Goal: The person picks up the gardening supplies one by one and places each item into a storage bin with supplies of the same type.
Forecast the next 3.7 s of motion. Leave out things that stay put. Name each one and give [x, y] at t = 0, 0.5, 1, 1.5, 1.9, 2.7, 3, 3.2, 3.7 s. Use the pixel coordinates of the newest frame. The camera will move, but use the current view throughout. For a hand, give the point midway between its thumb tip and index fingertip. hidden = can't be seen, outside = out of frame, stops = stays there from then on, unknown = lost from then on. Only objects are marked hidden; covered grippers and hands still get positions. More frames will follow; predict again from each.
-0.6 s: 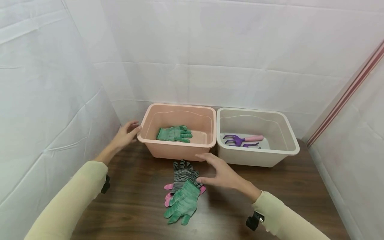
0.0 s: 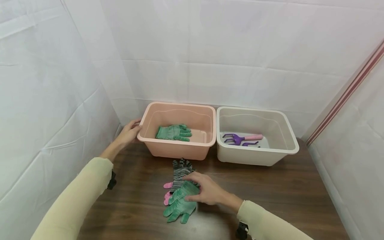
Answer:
green gardening glove: [182, 201] [181, 204] [180, 204] [180, 203] [180, 200] [182, 189] [184, 182] [186, 180] [188, 177]
right hand: [181, 185] [179, 192] [179, 195] [180, 192] [181, 189] [185, 177] [187, 172] [189, 170] [191, 166]

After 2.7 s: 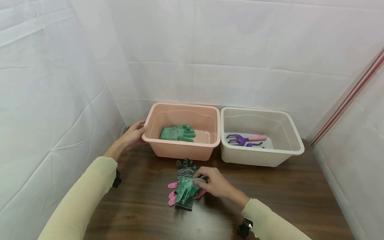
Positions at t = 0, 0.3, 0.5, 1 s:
green gardening glove: [187, 189] [189, 183] [190, 181] [193, 177]
right hand: [190, 178] [191, 173] [193, 171] [196, 167]

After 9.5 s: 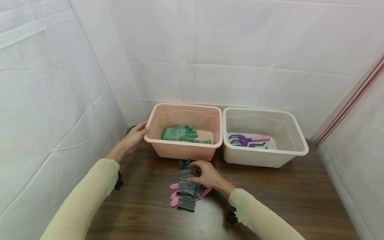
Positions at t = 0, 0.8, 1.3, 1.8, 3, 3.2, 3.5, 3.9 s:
black and gray striped glove: [187, 179] [187, 178] [187, 179] [187, 178] [190, 175] [191, 174] [191, 172] [190, 169]
right hand: [185, 169] [184, 176] [184, 175] [184, 174] [189, 164] stops

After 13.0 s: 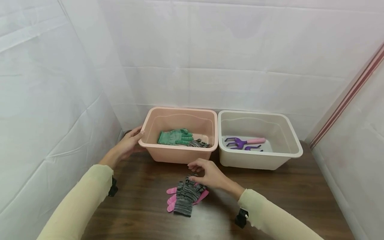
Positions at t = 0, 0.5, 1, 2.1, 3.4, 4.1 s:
black and gray striped glove: [187, 197] [187, 197] [186, 198] [186, 198] [186, 195] [188, 186]
right hand: [185, 171] [183, 179] [183, 183] [183, 187] [184, 184] [186, 176]

